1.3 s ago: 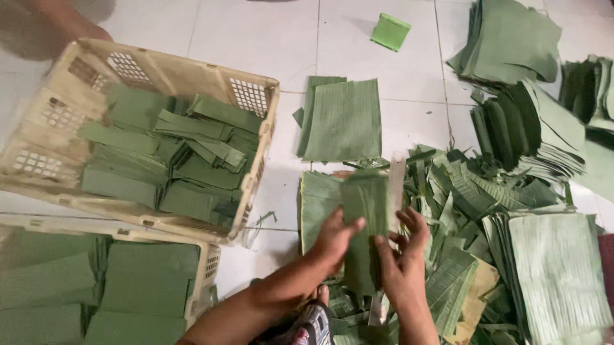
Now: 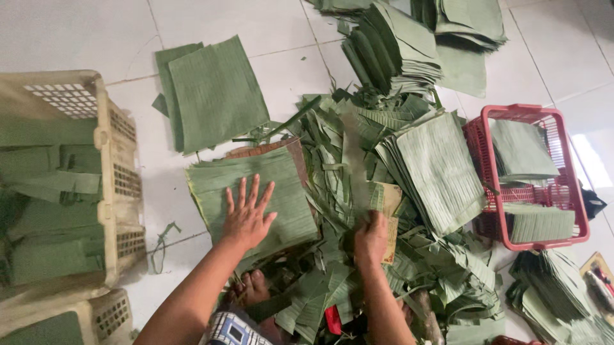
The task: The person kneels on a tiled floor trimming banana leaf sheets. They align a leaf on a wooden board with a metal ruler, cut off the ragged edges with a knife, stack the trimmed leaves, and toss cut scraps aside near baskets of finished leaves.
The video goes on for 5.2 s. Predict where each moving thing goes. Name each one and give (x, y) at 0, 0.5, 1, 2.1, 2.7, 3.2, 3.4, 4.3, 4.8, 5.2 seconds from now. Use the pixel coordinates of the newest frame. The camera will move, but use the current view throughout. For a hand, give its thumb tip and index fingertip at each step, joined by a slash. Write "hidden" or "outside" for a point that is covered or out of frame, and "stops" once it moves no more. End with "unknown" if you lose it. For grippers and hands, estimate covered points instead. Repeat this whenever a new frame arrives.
metal ruler: (357, 177) (267, 198) (270, 213) stops
red-handled knife: (333, 319) (333, 319) (333, 319) (333, 319) (327, 306) (407, 235) (384, 216) (324, 251) (318, 224) (325, 232)
bunch of banana leaf offcuts: (369, 199) (369, 199) (369, 199) (393, 204) (406, 206) stops
left hand: (274, 214)/(271, 183) (261, 216)/(249, 176) (267, 226)/(257, 180) (266, 226)/(257, 179) (269, 230)/(272, 187) (275, 230)/(275, 186) (275, 232)/(275, 185) (273, 238)/(272, 187) (271, 240)/(267, 184) (272, 239)/(267, 184)
right hand: (364, 218)/(371, 210) (284, 255)/(294, 244) (339, 224)/(341, 219) (394, 216)/(416, 198) (327, 321)/(335, 303) (414, 249)/(407, 257) (375, 232)/(371, 228) (315, 259)/(319, 257) (306, 236)/(316, 218) (311, 244)/(318, 230)

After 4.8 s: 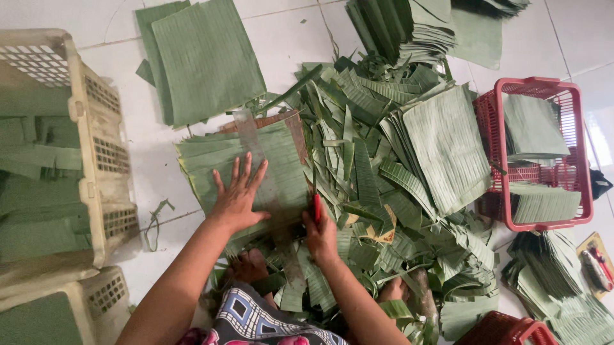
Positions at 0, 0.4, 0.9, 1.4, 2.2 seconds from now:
red-handled knife: (317, 202) (324, 211) (300, 248) stops
right hand: (305, 214)/(315, 196) (310, 222)/(317, 208) (300, 259)/(305, 254) (300, 261)/(304, 251) (296, 256)/(301, 249)

